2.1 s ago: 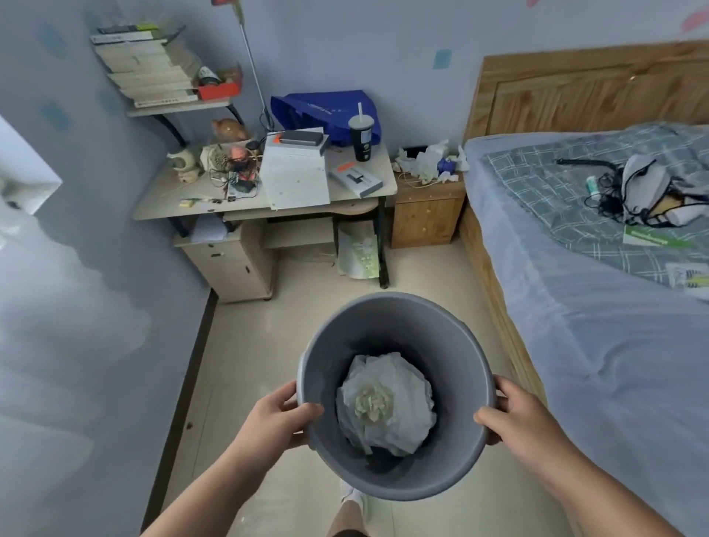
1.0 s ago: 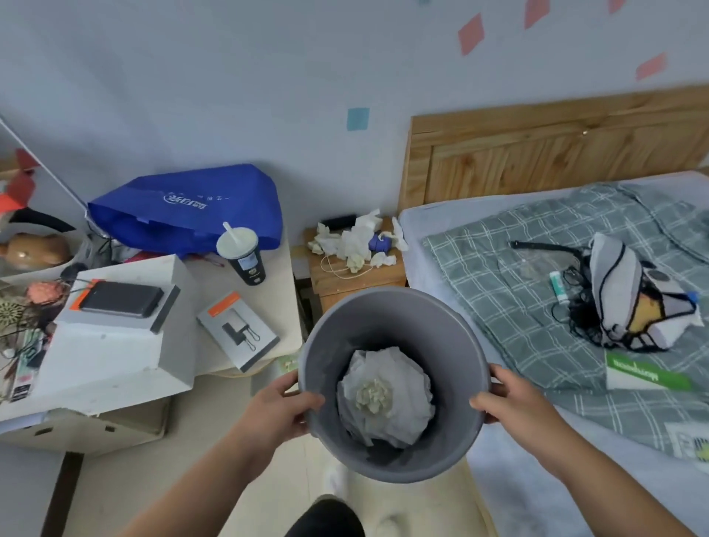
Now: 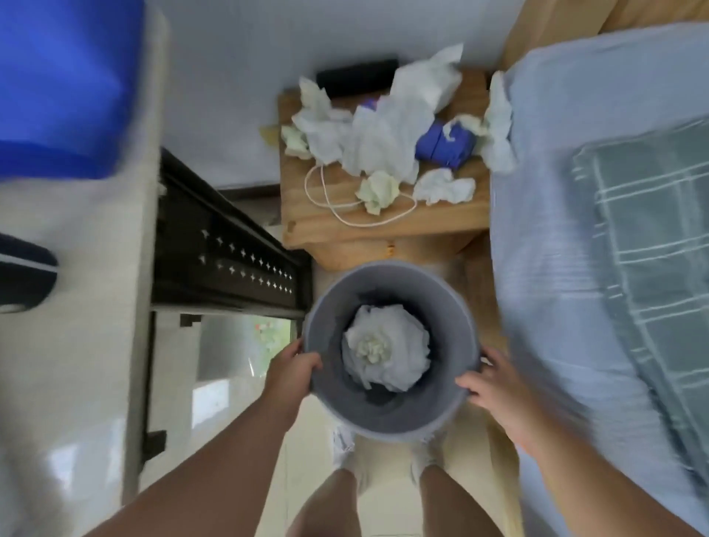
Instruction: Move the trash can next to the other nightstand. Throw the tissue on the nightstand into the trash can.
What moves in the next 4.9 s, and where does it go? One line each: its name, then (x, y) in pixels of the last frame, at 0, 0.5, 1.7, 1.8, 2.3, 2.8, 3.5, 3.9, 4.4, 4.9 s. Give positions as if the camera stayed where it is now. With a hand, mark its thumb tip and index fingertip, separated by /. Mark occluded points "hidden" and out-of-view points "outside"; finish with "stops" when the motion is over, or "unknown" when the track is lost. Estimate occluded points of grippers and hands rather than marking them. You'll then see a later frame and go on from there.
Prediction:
gray round trash can: (390, 350) (388, 330) (391, 319) stops
pale yellow tissue wad: (378, 190) (378, 190) (388, 195) (385, 195) (375, 250) (369, 339) (388, 305) stops
small white tissue wad: (443, 188) (443, 188) (429, 187) (428, 193) (439, 247) (411, 295) hidden hidden hidden hidden
wrinkled white tissue: (388, 138) (388, 138) (388, 138) (388, 138) (388, 138) (388, 138) (388, 138) (405, 148) (395, 133) (373, 224)
long white tissue: (498, 124) (498, 124) (498, 124) (498, 124) (498, 124) (498, 124) (498, 105) (507, 112) (520, 121) (457, 207)
left hand: (317, 369)/(323, 343) (340, 354)/(342, 339) (391, 202)/(384, 177) (388, 204)/(382, 179) (387, 259)/(374, 234) (382, 339)/(362, 319) (403, 119)/(380, 74) (388, 122)/(390, 123) (371, 92)/(377, 91) (356, 222)/(368, 221)
right hand: (458, 385)/(457, 358) (437, 347)/(437, 329) (430, 205)/(440, 170) (433, 207)/(439, 173) (439, 254)/(450, 270) (424, 313)/(429, 307) (485, 120)/(516, 77) (495, 141)/(488, 121) (536, 88)/(531, 94) (475, 184)/(477, 185)

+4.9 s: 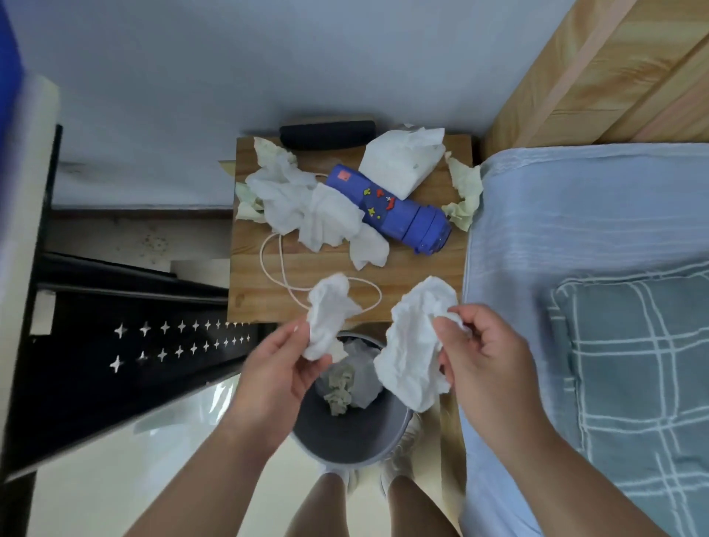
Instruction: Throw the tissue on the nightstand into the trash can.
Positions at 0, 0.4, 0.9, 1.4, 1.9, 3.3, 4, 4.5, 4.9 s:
wrinkled white tissue: (329, 313) (327, 422) hidden hidden hidden hidden hidden hidden hidden
long white tissue: (415, 341) (369, 416) (350, 377) (350, 377) (350, 377) hidden hidden hidden hidden
crumpled white tissue: (330, 216) (330, 216) (330, 216) (330, 216) (318, 272) hidden hidden hidden hidden
small white tissue piece: (369, 247) (369, 247) (369, 247) (365, 249) (368, 235) (353, 392) stops
large crumpled white tissue: (281, 196) (281, 196) (281, 196) (281, 196) (281, 196) (281, 196) (282, 197) (303, 200) (366, 265)
crumpled pale green tissue: (248, 204) (248, 204) (248, 204) (248, 204) (248, 204) (248, 204) (252, 204) (276, 207) (304, 283)
left hand: (303, 328)/(318, 323) (309, 416)/(321, 412) (333, 365)/(332, 351) (338, 240)/(310, 171) (298, 272)/(311, 263) (306, 324)/(311, 329) (265, 201)/(241, 175) (263, 215)/(257, 203) (293, 303)/(288, 288)
right hand: (438, 320)/(439, 328) (380, 397)/(376, 402) (374, 351)/(371, 348) (359, 258)/(373, 238) (381, 260)/(379, 263) (388, 318)/(384, 310) (284, 220)/(287, 172) (300, 208)/(311, 217) (357, 282)/(371, 300)

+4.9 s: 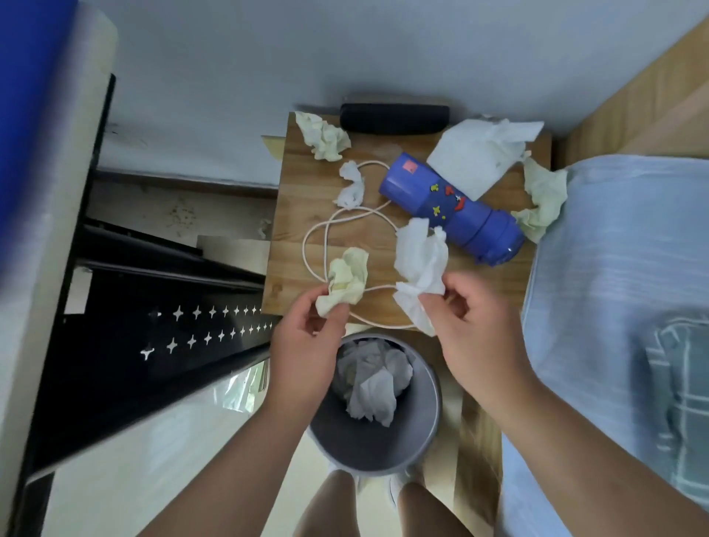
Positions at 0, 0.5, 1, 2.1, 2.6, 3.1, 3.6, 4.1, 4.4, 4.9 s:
gray round trash can: (372, 403) (372, 403) (372, 403) (372, 403) (372, 403) (372, 403) (372, 403) (372, 403) (372, 403) (371, 429)
large crumpled white tissue: (420, 269) (398, 417) (381, 387) (381, 387) (381, 387) (381, 387) hidden hidden hidden hidden
crumpled pale green tissue: (345, 279) (344, 423) (342, 376) (342, 376) (342, 376) (342, 376) hidden hidden hidden hidden
crumpled pale yellow tissue: (322, 136) (322, 136) (322, 136) (337, 149) (346, 177) (337, 177) (337, 376) (354, 398) hidden hidden
small twisted white tissue scrap: (350, 185) (350, 185) (350, 185) (350, 185) (364, 189) (360, 182) (365, 376) hidden hidden hidden
long pale yellow tissue: (542, 199) (542, 199) (542, 199) (520, 182) (531, 185) (552, 215) (429, 389) hidden hidden hidden
left hand: (342, 305)/(338, 287) (338, 447)/(343, 435) (358, 429)/(357, 411) (346, 159)/(338, 100) (365, 184)/(345, 160) (347, 178)/(349, 172) (351, 376)/(349, 363) (361, 413)/(340, 387) (322, 387)/(302, 360) (303, 435)/(312, 406)
right hand: (423, 292)/(438, 315) (411, 439)/(415, 454) (428, 430)/(423, 413) (517, 204)/(529, 184) (524, 198)/(530, 192) (550, 206)/(562, 196) (428, 384)/(434, 378) (396, 423)/(410, 397) (430, 401)/(450, 382) (448, 434)/(437, 431)

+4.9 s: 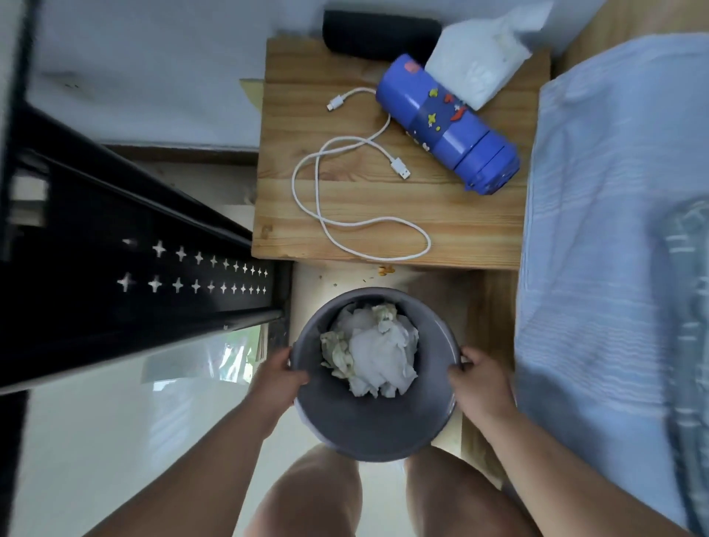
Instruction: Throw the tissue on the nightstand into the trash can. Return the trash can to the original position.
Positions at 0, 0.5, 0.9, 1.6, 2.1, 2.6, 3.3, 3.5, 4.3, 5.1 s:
gray round trash can: (376, 373) outside hidden hidden hidden hidden hidden hidden hidden hidden
left hand: (305, 385)/(312, 358) outside unknown
right hand: (455, 373)/(444, 370) (700, 526)/(695, 530) unknown

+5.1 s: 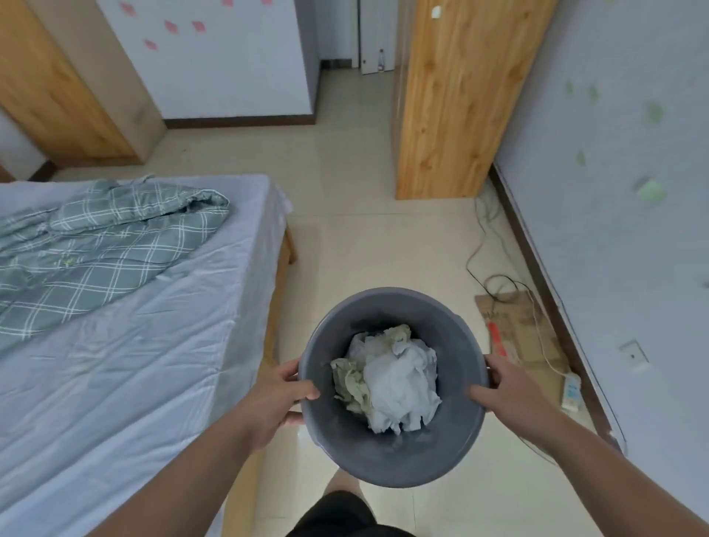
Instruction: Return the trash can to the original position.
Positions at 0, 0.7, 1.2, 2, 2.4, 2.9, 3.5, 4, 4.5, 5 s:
gray round trash can: (393, 386) (371, 205) (366, 124) (324, 70) (309, 44) (285, 37) (280, 29) (272, 51) (276, 100) (279, 108)
left hand: (319, 397)/(328, 365) (323, 197)/(329, 187) (328, 125)/(330, 124) (294, 63)/(297, 64) (284, 37)/(285, 42) (262, 30)/(263, 34) (258, 25)/(260, 25) (255, 47)/(255, 49) (263, 102)/(263, 100) (263, 95)/(261, 99)
right hand: (468, 393)/(460, 375) (418, 198)/(412, 193) (402, 104)/(397, 104) (349, 57)/(345, 56) (329, 30)/(325, 31) (303, 24)/(300, 23) (296, 18)/(293, 17) (286, 42)/(285, 42) (287, 92)/(286, 91) (288, 87)/(290, 90)

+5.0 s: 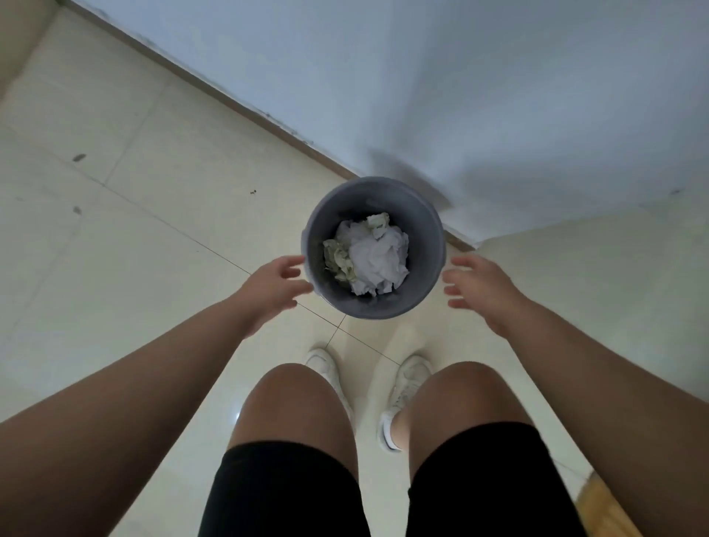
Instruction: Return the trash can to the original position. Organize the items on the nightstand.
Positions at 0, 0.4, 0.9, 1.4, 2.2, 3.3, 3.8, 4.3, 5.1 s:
left hand: (310, 289)/(305, 262) outside unknown
right hand: (446, 276)/(450, 264) (499, 456)/(466, 424) unknown

